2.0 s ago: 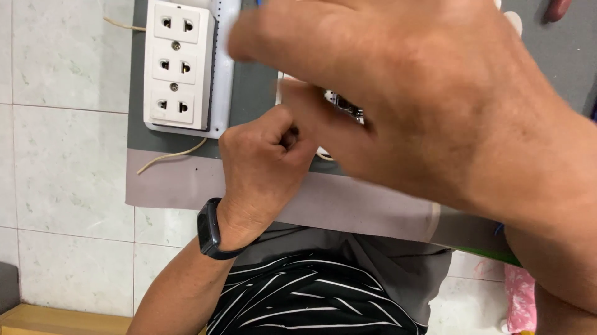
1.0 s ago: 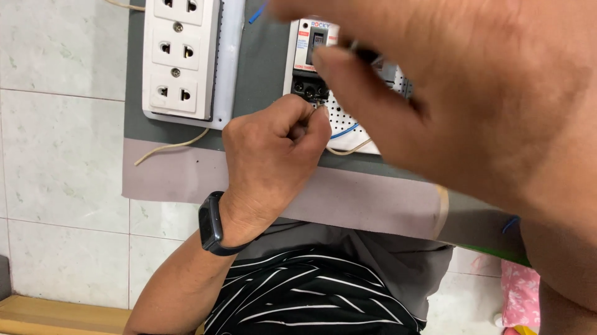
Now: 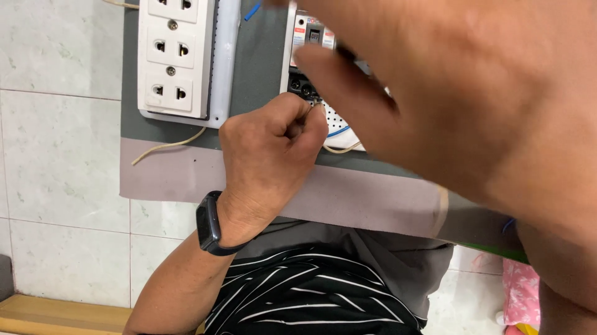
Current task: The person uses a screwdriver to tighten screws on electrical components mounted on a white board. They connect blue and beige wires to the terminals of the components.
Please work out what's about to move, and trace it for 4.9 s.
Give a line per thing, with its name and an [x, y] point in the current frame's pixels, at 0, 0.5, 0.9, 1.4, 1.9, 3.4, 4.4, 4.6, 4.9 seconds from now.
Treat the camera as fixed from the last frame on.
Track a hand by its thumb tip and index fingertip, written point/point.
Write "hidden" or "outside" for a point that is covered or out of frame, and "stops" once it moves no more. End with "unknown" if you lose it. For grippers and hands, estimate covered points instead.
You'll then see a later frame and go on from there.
black screwdriver with blue cap: [346, 52] [364, 46] [355, 43] [342, 39] [321, 55] [352, 45] [362, 67] [351, 66] [361, 59]
beige jumper wire: [339, 151] [339, 152] [338, 152] [337, 152] [334, 151] [340, 154] [339, 159] [340, 157] [355, 186]
left hand: [309, 111]/[296, 141] [310, 108]/[298, 140] [308, 110]/[296, 143] [310, 109]/[296, 141] [303, 113]/[295, 137] [312, 114]/[299, 143] [314, 115]/[300, 146] [314, 114]/[300, 146] [304, 268]/outside
right hand: [370, 130]/[363, 130] [351, 125]/[342, 124] [337, 119]/[329, 118] [326, 111]/[316, 109] [314, 97]/[303, 95] [364, 45]/[275, 5] [350, 71]/[277, 12] [326, 57]/[281, 9] [341, 59]/outside

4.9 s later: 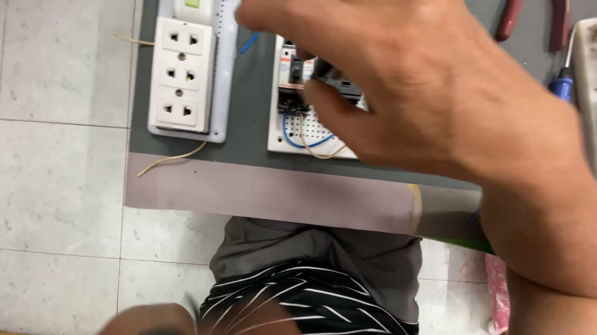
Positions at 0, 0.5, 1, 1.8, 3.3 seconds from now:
beige jumper wire: [322, 156] [322, 156] [322, 156] [314, 166] [310, 163]
right hand: [310, 70]/[268, 19] [297, 91]/[260, 49] [310, 75]/[283, 23] [323, 82]/[281, 64] [325, 80]/[249, 58]

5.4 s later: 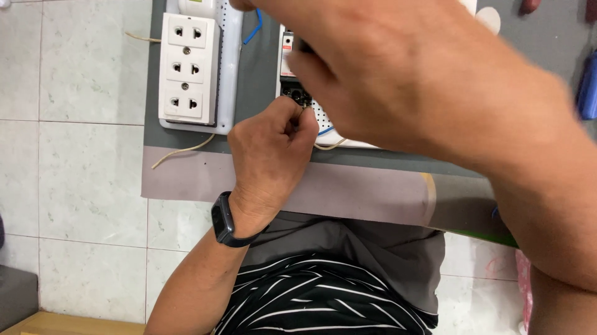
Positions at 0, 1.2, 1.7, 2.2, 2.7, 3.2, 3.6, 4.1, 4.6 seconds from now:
black screwdriver with blue cap: hidden hidden hidden [553, 253] [511, 190] [417, 97] [412, 70] [365, 46] [362, 39]
beige jumper wire: [326, 147] [328, 147] [345, 140] stops
blue jumper wire: [324, 132] [324, 132] [324, 132] [324, 132] [337, 126] [325, 126] stops
left hand: [300, 111]/[290, 135] [299, 117]/[292, 136] [303, 157]/[303, 143] [333, 149]/[333, 149] [338, 135]/[318, 143] [313, 132]/[310, 155] [313, 136]/[311, 157] [314, 133]/[307, 158] [318, 129]/[311, 160]
right hand: [320, 38]/[274, 16] [295, 34]/[272, 19] [537, 193]/[507, 143] [591, 263]/outside [556, 175]/outside [437, 53]/[448, 3] [393, 49]/[383, 6] [326, 40]/outside [336, 41]/[323, 10]

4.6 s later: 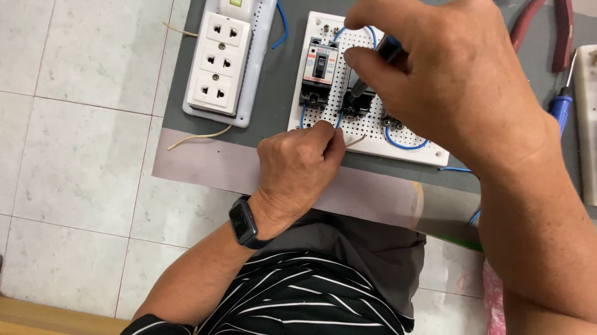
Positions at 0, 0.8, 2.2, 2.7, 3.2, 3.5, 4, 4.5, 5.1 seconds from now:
black screwdriver with blue cap: [384, 52] [383, 52] hidden hidden hidden [386, 67] [388, 79] [382, 79] hidden
blue jumper wire: [338, 124] [339, 119] [341, 114] [337, 118] [340, 113] stops
left hand: [329, 127]/[321, 154] [335, 124]/[322, 140] [338, 119]/[326, 136] [338, 121]/[324, 136] [338, 118]/[326, 139] [338, 118]/[328, 135] [339, 117]/[324, 142] [335, 115]/[325, 137] [333, 117]/[324, 141]

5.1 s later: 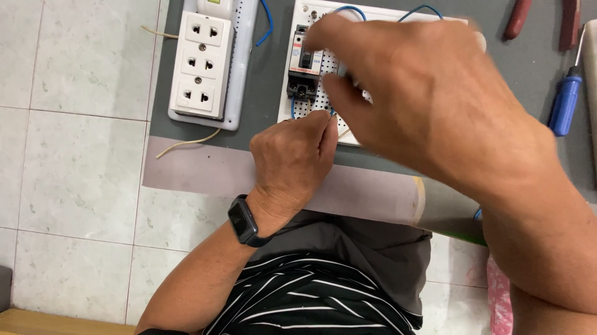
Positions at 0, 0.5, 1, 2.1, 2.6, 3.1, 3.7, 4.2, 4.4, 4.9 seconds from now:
black screwdriver with blue cap: hidden hidden [345, 85] hidden [358, 82] [359, 86] [390, 60] [372, 63] [370, 65] [398, 48]
right hand: [353, 64]/[333, 52] [353, 58]/[331, 44] [322, 78]/[319, 59] [363, 73]/[332, 52] [333, 80]/[341, 50] [366, 88]/[320, 53] [371, 45]/[346, 35] [381, 31]/[356, 21] [379, 27]/[354, 16] [370, 19]/[370, 15]

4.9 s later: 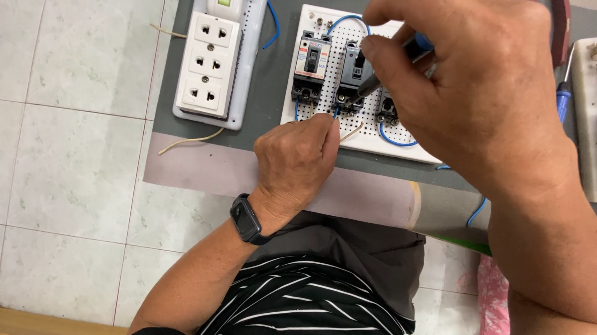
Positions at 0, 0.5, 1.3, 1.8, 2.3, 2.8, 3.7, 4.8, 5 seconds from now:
black screwdriver with blue cap: [401, 58] [393, 56] [379, 68] [380, 67] [384, 55] [377, 63] [368, 72] [371, 66] [371, 65]
blue jumper wire: [336, 114] [335, 113] [337, 114] [337, 113] [337, 114] [337, 113] [336, 114] [324, 129] [324, 129]
left hand: [329, 118]/[319, 145] [329, 118]/[319, 145] [332, 118]/[320, 144] [332, 119]/[321, 142] [332, 119]/[322, 139] [332, 119]/[320, 144] [332, 119]/[320, 142] [335, 127]/[322, 117] [327, 135]/[315, 121]
right hand: [376, 29]/[376, 26] [374, 29]/[368, 27] [390, 63]/[349, 35] [376, 62]/[352, 33] [360, 45]/[360, 14] [382, 62]/[339, 7] [373, 68]/[328, 12] [364, 61]/[338, 32] [363, 65]/[343, 24]

